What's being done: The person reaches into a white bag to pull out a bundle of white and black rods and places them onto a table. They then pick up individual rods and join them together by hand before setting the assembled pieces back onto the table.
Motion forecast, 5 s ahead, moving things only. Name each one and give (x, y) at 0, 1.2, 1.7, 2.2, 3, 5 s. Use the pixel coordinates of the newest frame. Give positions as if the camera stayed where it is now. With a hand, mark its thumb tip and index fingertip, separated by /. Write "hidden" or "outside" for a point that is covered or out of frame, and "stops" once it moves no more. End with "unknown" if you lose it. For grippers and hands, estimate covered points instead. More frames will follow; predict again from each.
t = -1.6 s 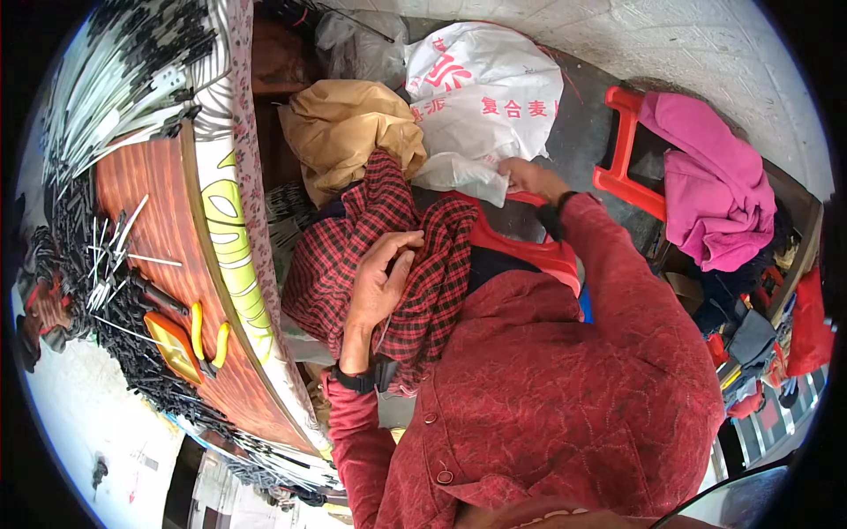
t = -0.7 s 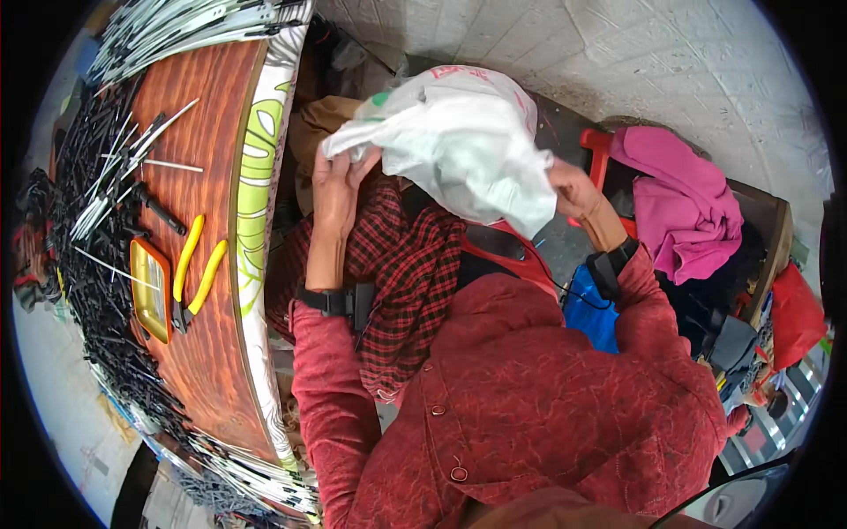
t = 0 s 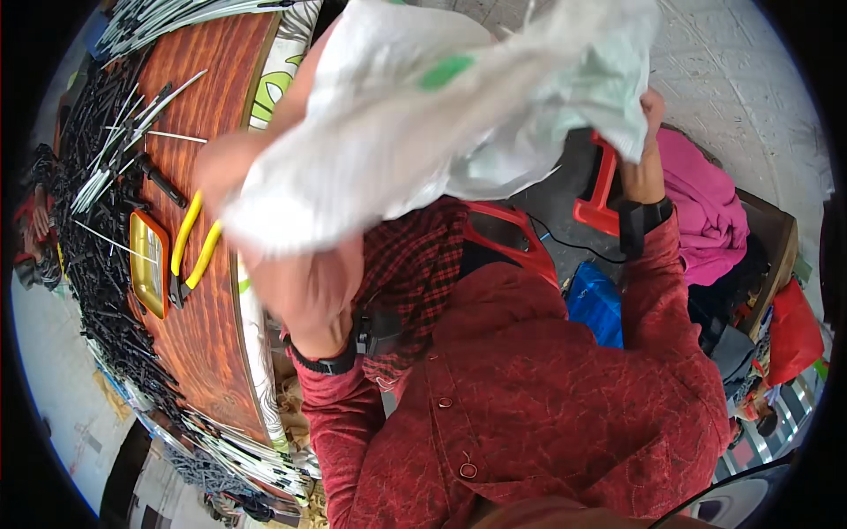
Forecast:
white woven sack: (443, 119) (491, 109) (477, 142) (449, 160) (456, 150) (448, 165)
left hand: (303, 189)/(289, 122) (390, 119)/(393, 87) (327, 164)/(341, 146) (311, 224)/(323, 194) (306, 229)/(314, 196) (364, 193)/(338, 184)
right hand: (645, 86)/(597, 65) (631, 117)/(605, 98) (610, 175)/(608, 186) (538, 52)/(532, 46) (629, 11)/outside (477, 127)/(483, 129)

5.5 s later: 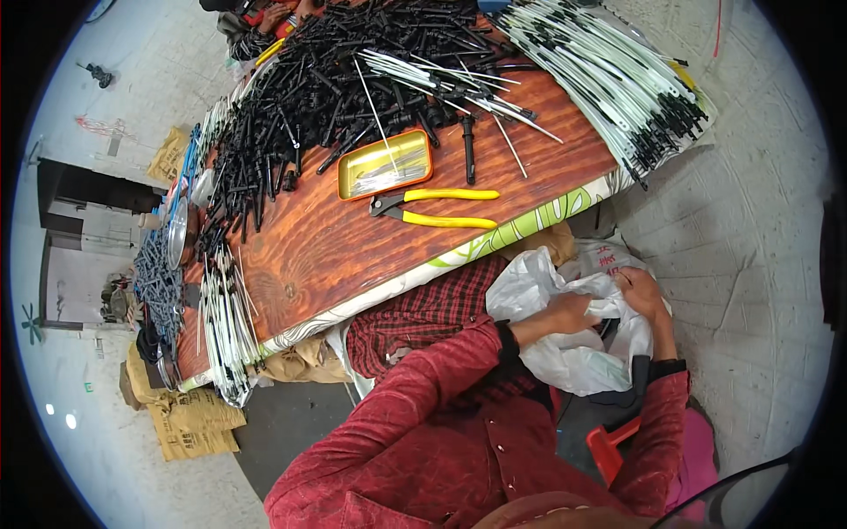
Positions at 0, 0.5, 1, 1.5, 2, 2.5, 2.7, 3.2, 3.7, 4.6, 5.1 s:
white woven sack: (576, 324) (605, 335) (591, 331) (609, 311) (612, 307) (619, 297) (605, 309) (607, 316) (677, 361) outside outside
bundle of white and black rods: (599, 288) (599, 288) (599, 288) (599, 288) (599, 288) (599, 288) (599, 288) (599, 288) (635, 345) hidden hidden
left hand: (595, 330)/(591, 300) (561, 252)/(569, 247) (556, 248)/(561, 254) (571, 242)/(568, 257) (567, 234)/(566, 250) (577, 232)/(575, 250) (559, 244)/(553, 267) (569, 259)/(580, 272) (620, 293)/(647, 301) unknown
right hand: (618, 280)/(621, 282) (609, 425)/(610, 411) (587, 319)/(582, 294) (608, 317)/(607, 312) (588, 312)/(589, 311) (578, 324)/(578, 320) (597, 330)/(595, 324) (664, 346)/(676, 339) (784, 367)/(784, 347) unknown

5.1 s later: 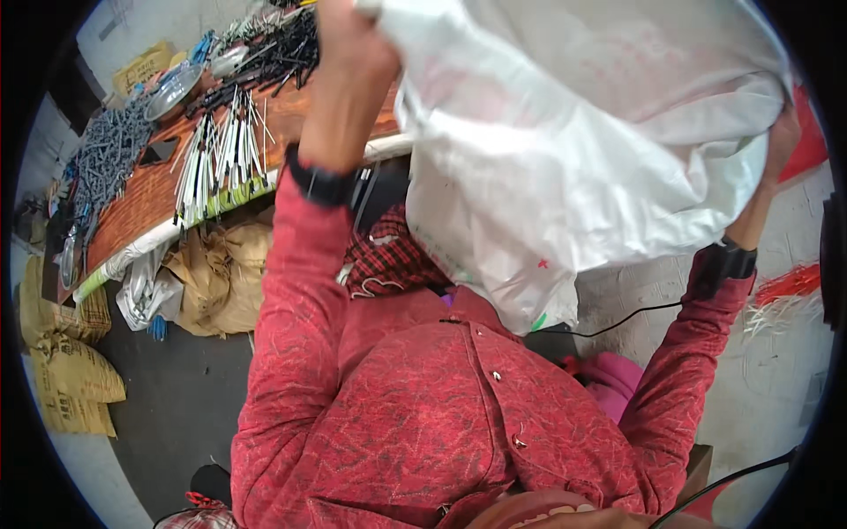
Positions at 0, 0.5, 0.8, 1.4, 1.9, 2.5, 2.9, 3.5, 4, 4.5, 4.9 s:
white woven sack: (576, 152) (472, 172) (484, 122) (540, 107) (496, 189) (500, 197) (471, 212) (463, 241) (466, 236) (435, 240) (426, 239)
bundle of white and black rods: hidden (463, 162) (466, 162) (487, 147) hidden hidden hidden (458, 248) stops
left hand: outside (106, 112)/outside (154, 173)/(230, 68) (314, 65)/(381, 34) (398, 117)/(412, 70) (480, 263)/(500, 259) (431, 266)/(453, 265) (420, 228)/(422, 228) (426, 244)/(432, 244) (383, 224)/(384, 223) (410, 227)/(415, 226)

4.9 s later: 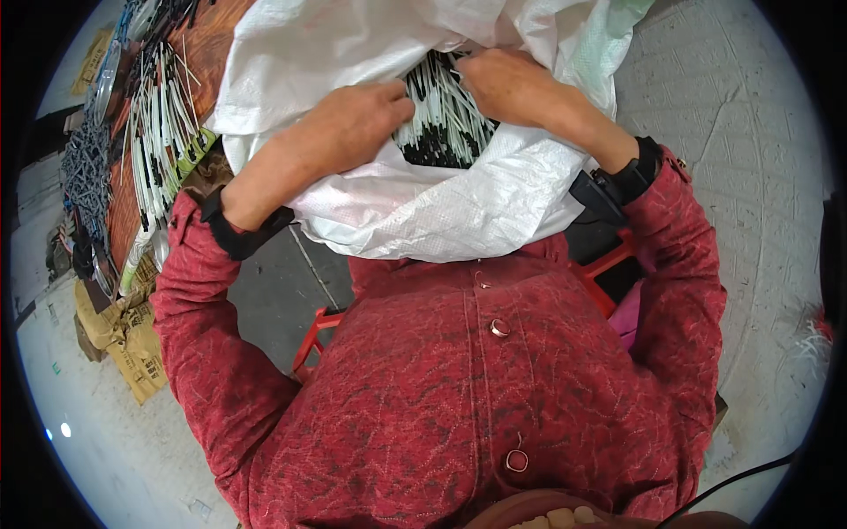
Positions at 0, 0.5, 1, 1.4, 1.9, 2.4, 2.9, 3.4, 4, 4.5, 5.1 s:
white woven sack: (423, 132) (431, 129) (424, 113) (411, 105) (454, 113) (453, 112) (446, 131) (425, 150) (423, 144) (402, 94) (325, 99)
bundle of white and black rods: (441, 116) (424, 126) (423, 116) (400, 121) (402, 108) (412, 120) (439, 70) (411, 76) (414, 103) hidden hidden
left hand: (393, 125)/(400, 120) (374, 113)/(361, 104) (408, 89)/(373, 102) (387, 81)/(372, 65) (354, 26)/outside (364, 68)/(361, 16) (280, 12)/outside (185, 106)/(210, 41) (208, 19)/outside (93, 78)/(120, 28) (110, 119)/(115, 76)
right hand: (484, 82)/(478, 81) (473, 103)/(454, 87) (448, 88)/(436, 81) (412, 99)/(419, 80) (425, 106)/(431, 77) (437, 111)/(434, 84) (521, 47)/outside (505, 27)/outside (488, 270)/(446, 230) outside unknown

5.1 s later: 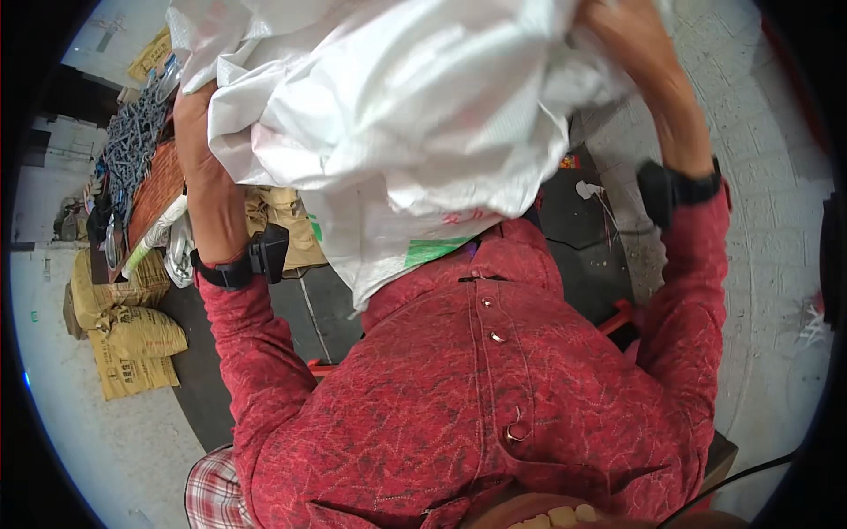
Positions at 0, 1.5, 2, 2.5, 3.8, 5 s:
white woven sack: (404, 126) (431, 157) (426, 203) (432, 199) (417, 191) (424, 194)
bundle of white and black rods: hidden (437, 156) (437, 156) (437, 156) (397, 178) (393, 164)
left hand: (231, 75)/(244, 47) (384, 216)/(382, 207) (409, 235)/(419, 217) (400, 244)/(384, 241) (388, 187)/(366, 219) (370, 171)/(361, 185)
right hand: (562, 9)/outside (471, 57)/(466, 2) (435, 172)/(428, 162) (472, 182)/(472, 183) (403, 201)/(429, 186) (402, 207)/(406, 163)

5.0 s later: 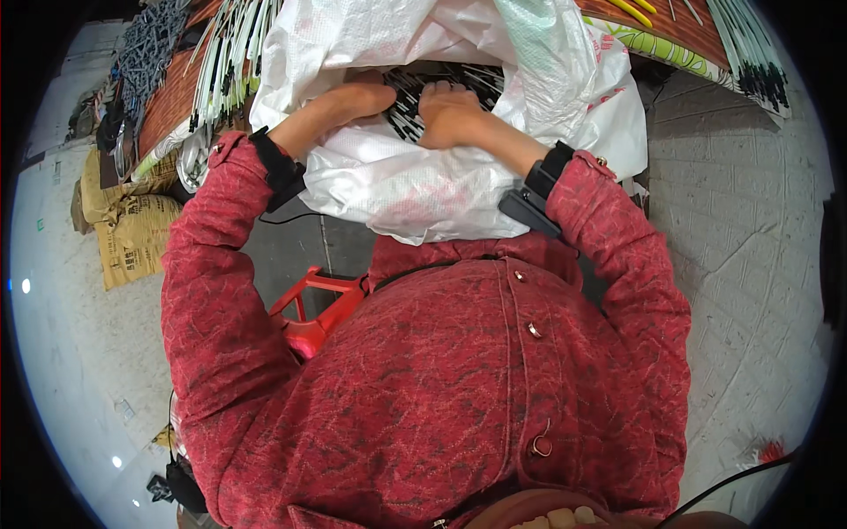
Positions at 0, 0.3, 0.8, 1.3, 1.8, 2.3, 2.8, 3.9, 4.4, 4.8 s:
white woven sack: (450, 132) (445, 131) (439, 143) (458, 145) (446, 148) (463, 144) (500, 183) (492, 166) (490, 163) (492, 175)
bundle of white and black rods: (421, 99) (422, 101) (432, 112) (442, 114) (445, 117) (481, 148) (541, 181) (542, 177) (539, 186) (543, 185)
left hand: (395, 98)/(383, 111) (391, 77)/(384, 90) (395, 101)/(388, 108) (391, 139)/(391, 103) (380, 128)/(390, 91) (452, 171)/(500, 114) (479, 186)/(525, 142) (490, 210)/(513, 174) (483, 203)/(516, 176) (500, 196)/(538, 162)
right hand: (423, 142)/(437, 95) (432, 141)/(444, 97) (473, 134)/(478, 94) (488, 140)/(491, 101) (477, 161)/(478, 116) (491, 182)/(485, 123) (586, 268)/(592, 268) (574, 157)/(565, 141) (533, 152)/(538, 137) (532, 155)/(524, 159)

